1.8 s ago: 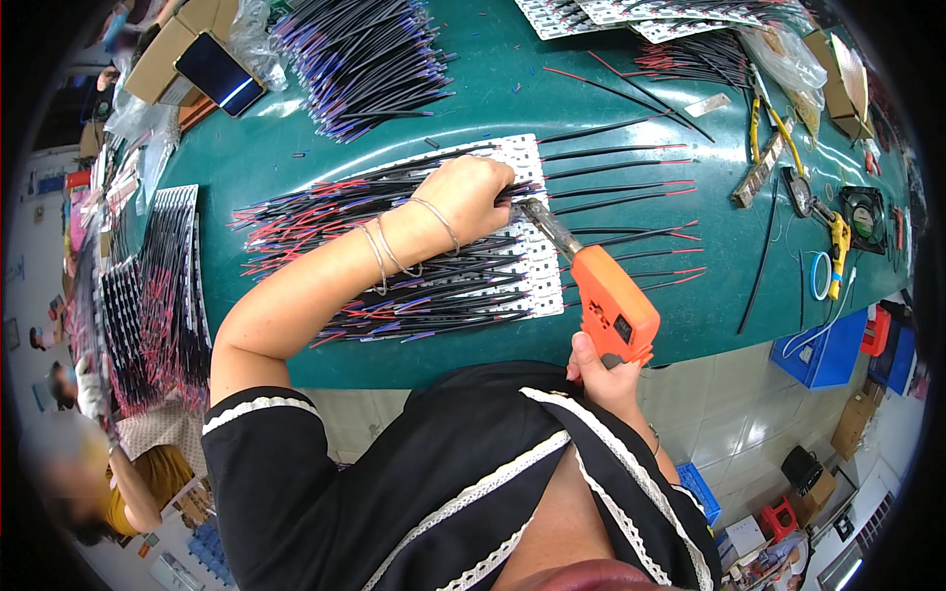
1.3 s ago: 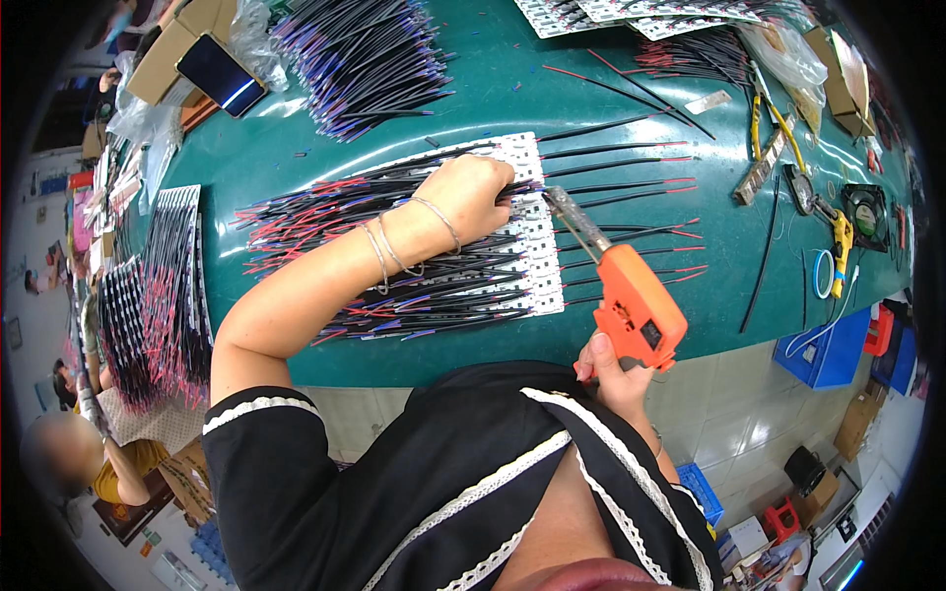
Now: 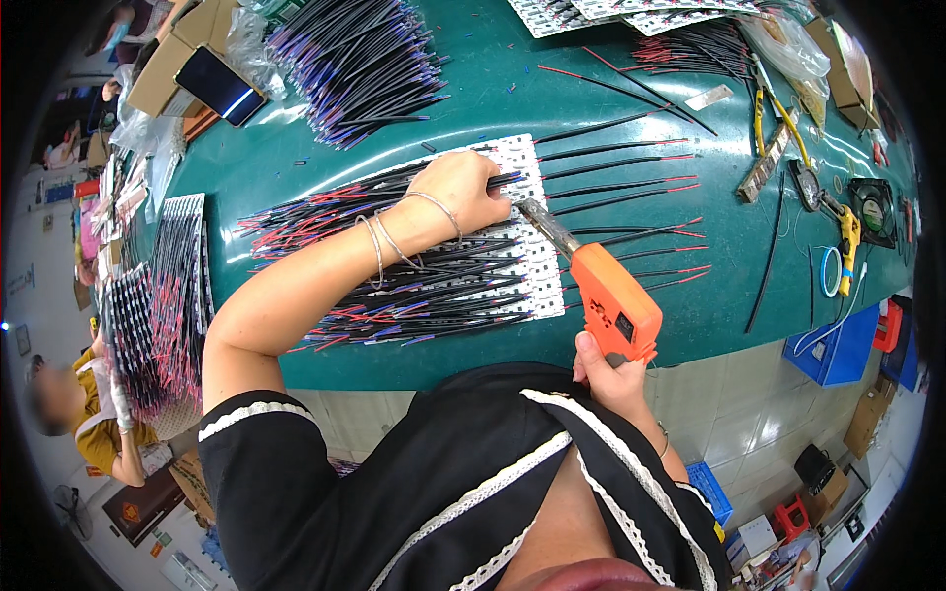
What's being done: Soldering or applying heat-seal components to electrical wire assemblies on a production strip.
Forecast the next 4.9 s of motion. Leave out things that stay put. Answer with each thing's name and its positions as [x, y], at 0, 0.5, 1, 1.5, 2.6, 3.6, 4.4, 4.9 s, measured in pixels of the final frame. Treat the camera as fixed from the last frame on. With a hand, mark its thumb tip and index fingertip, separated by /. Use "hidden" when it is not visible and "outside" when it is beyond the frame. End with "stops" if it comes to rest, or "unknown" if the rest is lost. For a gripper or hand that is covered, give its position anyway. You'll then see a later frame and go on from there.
orange soldering gun: [608, 293] [650, 282] [694, 258] [719, 274] [730, 262] [635, 266] [614, 263] [596, 270]
small bunch of black wires with purple tips: [503, 180] [501, 182] [510, 122] [545, 12] outside [483, 163] [490, 168] [494, 171]
left hand: [503, 201]/[480, 194] [501, 200]/[487, 191] [519, 128]/[497, 131] [579, 14]/[555, 16] [558, 13]/[559, 5] [484, 179]/[461, 168] unknown
right hand: [580, 336]/[588, 317] [617, 324]/[617, 300] [667, 296]/[663, 267] [690, 306]/[690, 273] [702, 296]/[700, 258] [606, 312]/[605, 283] [585, 307]/[587, 298] [566, 317]/[582, 291]

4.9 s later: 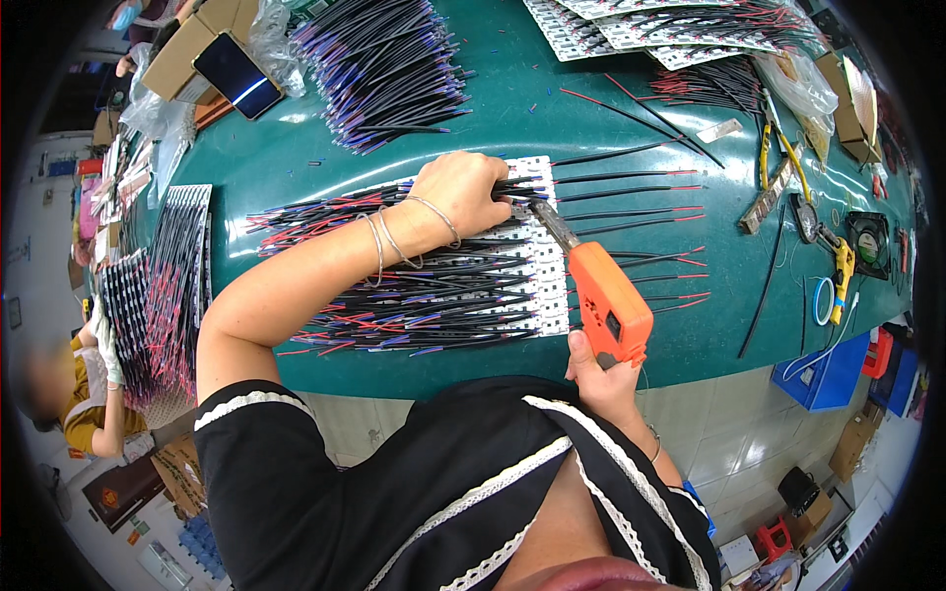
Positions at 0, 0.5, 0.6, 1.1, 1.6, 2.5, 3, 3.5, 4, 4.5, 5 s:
orange soldering gun: [603, 293] [629, 299] [626, 300] [617, 296] [629, 303] [639, 275] [628, 273] [616, 269] [616, 273] [597, 275] [626, 278]
small bunch of black wires with purple tips: [510, 189] [509, 187] [509, 188] [512, 193] [512, 195] [502, 172] [499, 168] [503, 171] [506, 165] stops
left hand: [504, 202]/[493, 187] [505, 201]/[495, 185] [507, 201]/[497, 185] [507, 206]/[500, 192] [505, 206]/[498, 195] [500, 182]/[492, 169] [503, 182]/[489, 170] [502, 182]/[489, 171] [503, 182]/[488, 172] [505, 183]/[488, 170] [505, 181]/[493, 165]
right hand: [572, 336]/[588, 312] [595, 338]/[599, 320] [593, 340]/[597, 315] [585, 337]/[586, 325] [590, 340]/[596, 320] [608, 316]/[609, 286] [597, 313]/[598, 294] [587, 312]/[589, 302] [586, 315]/[588, 310] [566, 319]/[575, 303] [592, 317]/[594, 309]

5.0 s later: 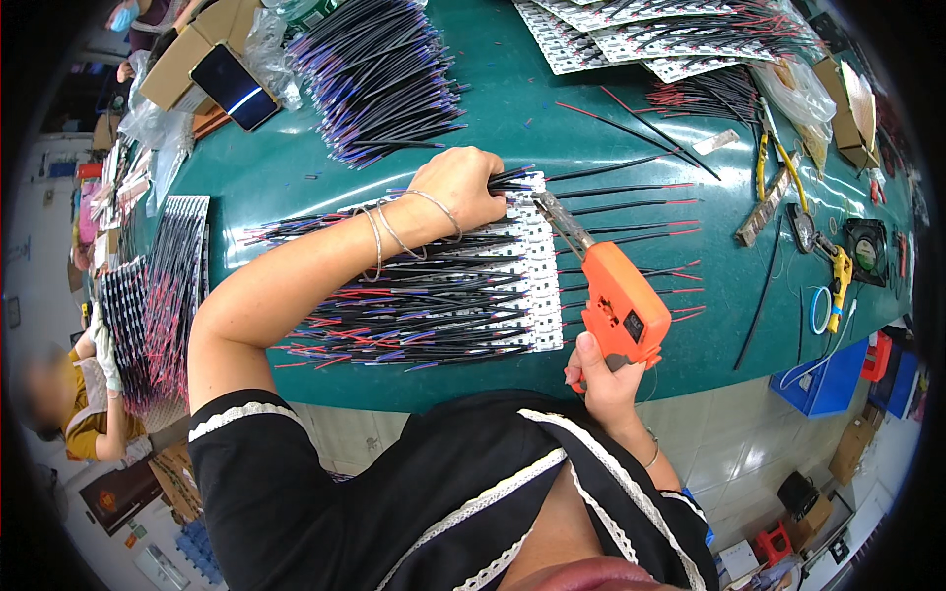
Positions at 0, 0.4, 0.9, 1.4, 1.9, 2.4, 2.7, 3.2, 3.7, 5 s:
orange soldering gun: [619, 294] [612, 294] [598, 295] [662, 285] [645, 264] [638, 261] [626, 266] [606, 265] [593, 267] [611, 271]
small bunch of black wires with purple tips: [504, 180] [505, 183] [506, 186] [504, 186] [497, 141] [490, 147] [494, 161] stops
left hand: [500, 197]/[488, 180] [501, 201]/[490, 182] [501, 203]/[492, 181] [501, 203]/[493, 183] [496, 150]/[495, 145] [493, 167]/[482, 161] [493, 180]/[486, 170] stops
right hand: [585, 333]/[588, 325] [580, 334]/[583, 324] [568, 336]/[575, 330] [627, 322]/[632, 291] [607, 307]/[613, 286] [604, 303]/[604, 277] [593, 309]/[592, 292] [580, 306]/[579, 296] [564, 311]/[572, 296] [574, 315]/[583, 307]

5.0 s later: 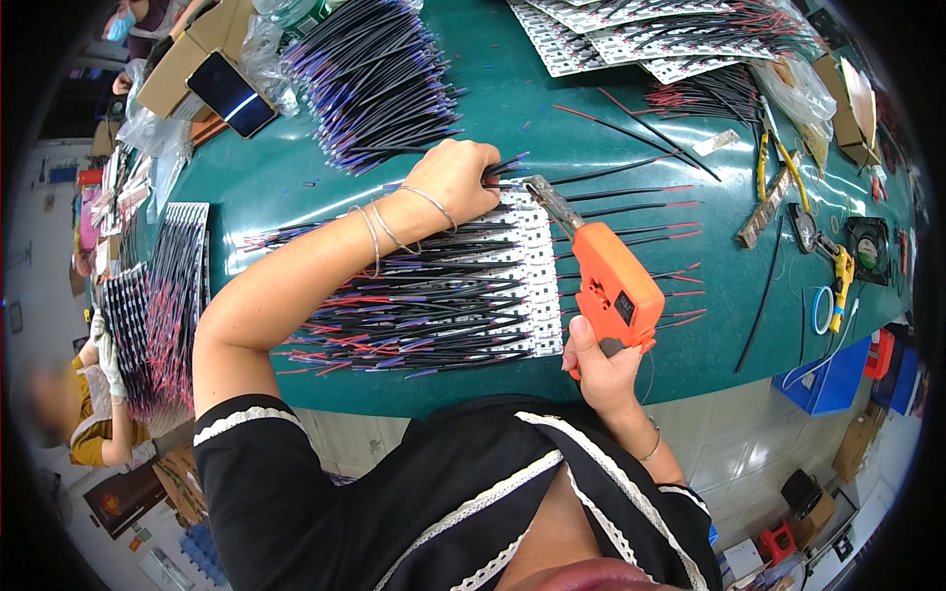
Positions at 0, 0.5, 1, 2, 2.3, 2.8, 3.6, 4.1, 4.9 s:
orange soldering gun: [610, 276] [607, 275] [601, 275] [604, 276] [622, 279] [615, 280] [791, 315] [782, 276] [776, 288]
small bunch of black wires with purple tips: [498, 168] [497, 167] [500, 169] [497, 168] [496, 167] [491, 170] [475, 165] [487, 172] [465, 149]
right hand: [574, 321]/[582, 313] [576, 319]/[580, 305] [569, 321]/[578, 307] [574, 318]/[577, 308] [589, 318]/[587, 303] [583, 320]/[581, 304] [745, 336]/[758, 319] [773, 305]/[800, 276] [687, 335]/[685, 305]

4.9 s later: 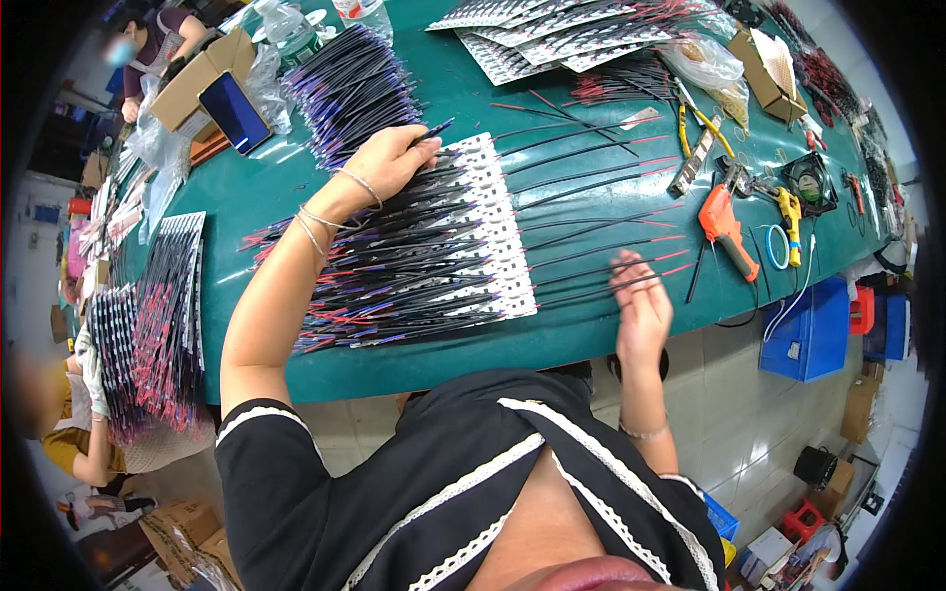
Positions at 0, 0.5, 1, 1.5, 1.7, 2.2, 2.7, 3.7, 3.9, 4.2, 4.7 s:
white circuit panel with red, black and purple wires: [421, 251] [406, 262] [384, 265] [324, 254] [285, 226] [167, 212] [170, 316] stops
small bunch of black wires with purple tips: [429, 134] [281, 122] [349, 362] [380, 357] [386, 340] [243, 319] [250, 311] [351, 230] [325, 235] [330, 239] [338, 255]
left hand: [442, 142]/[425, 161] [300, 104]/[330, 108] [361, 340]/[381, 348] [386, 341]/[399, 313] [370, 298]/[380, 274] [197, 288]/[205, 278] [206, 296]/[213, 282] [325, 204]/[330, 191] [296, 214]/[299, 200] [297, 217]/[300, 204] [309, 220]/[336, 208]
right hand: [644, 274]/[636, 251] [443, 176]/[457, 150] [405, 194]/[450, 176] [273, 193]/[300, 131] [194, 172]/[199, 101] unknown

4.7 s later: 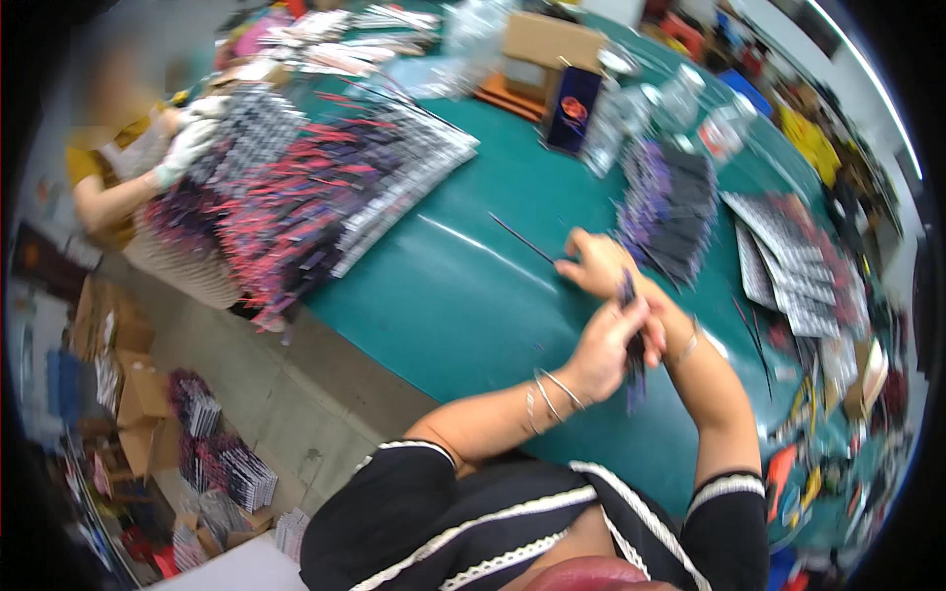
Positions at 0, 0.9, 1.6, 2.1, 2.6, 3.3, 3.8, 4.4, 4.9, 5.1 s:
small bunch of black wires with purple tips: [634, 343] [616, 307] [620, 313] [633, 331] [634, 333] [606, 313] stops
single black wire with purple tips: [526, 242] [657, 270] [628, 282] [646, 300] [656, 297] hidden hidden hidden hidden hidden
white circuit panel with red and black wires: [772, 225] [772, 225] [772, 225] [772, 225] [772, 225] [772, 225] [782, 230] [780, 223] [791, 216] [802, 221]
left hand: [638, 298]/[660, 309] [625, 274]/[645, 280] [632, 279]/[645, 286] [649, 297]/[657, 313] [651, 301]/[661, 314] [606, 275]/[623, 276] [606, 279]/[621, 281] stops
right hand: [566, 266]/[576, 251] [656, 234]/[652, 235] [634, 262]/[645, 278] [649, 268]/[660, 284] [660, 261]/[658, 269] [777, 258]/[801, 237] [770, 265]/[791, 251] [770, 252]/[780, 246] [808, 240]/[814, 239] [824, 247]/[828, 245]

